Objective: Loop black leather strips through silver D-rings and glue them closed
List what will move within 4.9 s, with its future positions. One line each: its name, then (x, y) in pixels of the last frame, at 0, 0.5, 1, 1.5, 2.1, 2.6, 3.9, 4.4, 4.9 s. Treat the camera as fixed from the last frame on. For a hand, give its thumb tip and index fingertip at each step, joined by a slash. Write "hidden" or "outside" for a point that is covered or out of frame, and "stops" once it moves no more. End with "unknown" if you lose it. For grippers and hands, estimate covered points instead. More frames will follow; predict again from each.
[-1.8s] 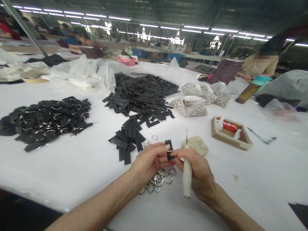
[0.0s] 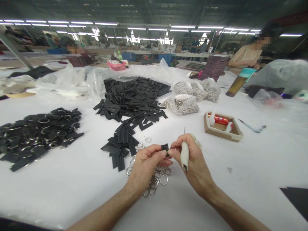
white-handled awl: (185, 154) (183, 154) (184, 154) (184, 155) (182, 155) (181, 154) (182, 155) (191, 150) (229, 137)
left hand: (168, 151)/(166, 152) (170, 152)/(171, 156) (171, 154)/(176, 152) (172, 153)/(176, 152) (169, 151)/(170, 155) (170, 151)/(171, 154) (169, 151)/(169, 155) stops
right hand: (171, 150)/(176, 148) (172, 150)/(175, 147) (172, 150)/(176, 149) (173, 151)/(176, 149) (171, 152)/(174, 149) (172, 151)/(173, 149) (172, 150)/(174, 149) (175, 145)/(182, 146) (204, 131)/(207, 140)

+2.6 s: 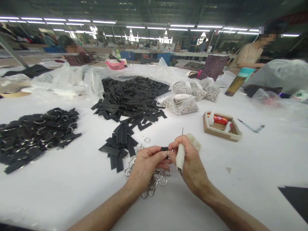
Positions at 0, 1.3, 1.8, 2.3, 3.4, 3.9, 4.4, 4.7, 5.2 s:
black leather strip: (165, 150) (163, 152) (161, 153) (161, 153) (165, 154) (168, 156) (170, 160) (169, 164) (164, 160)
white-handled awl: (180, 156) (181, 156) (191, 152) (228, 138) (229, 137) (213, 143) (207, 145) (215, 143) (220, 145)
left hand: (169, 153)/(170, 156) (169, 153)/(168, 157) (165, 152)/(167, 156) (166, 151)/(167, 157) (167, 154)/(171, 159) (171, 158)/(175, 160) (173, 160)/(177, 167) (173, 163)/(174, 171) (168, 159)/(170, 165)
right hand: (171, 153)/(172, 150) (171, 151)/(174, 151) (174, 147)/(181, 147) (203, 132)/(206, 141) (202, 139)/(206, 142) (191, 145)/(197, 150) (186, 149)/(189, 152) (194, 148)/(197, 150) (196, 142)/(200, 144)

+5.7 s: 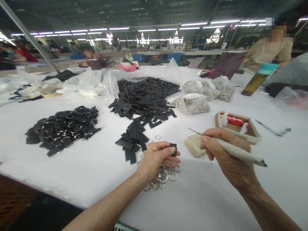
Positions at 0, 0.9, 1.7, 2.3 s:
black leather strip: (173, 149) (75, 130) hidden hidden
white-handled awl: (230, 149) (211, 160) (186, 175) (167, 188)
left hand: (177, 148)/(178, 152) (95, 129)/(92, 123) (127, 151)/(130, 149) (133, 149)/(138, 150)
right hand: (202, 137)/(203, 140) (192, 154)/(189, 145) (177, 170)/(170, 166) (164, 174)/(160, 176)

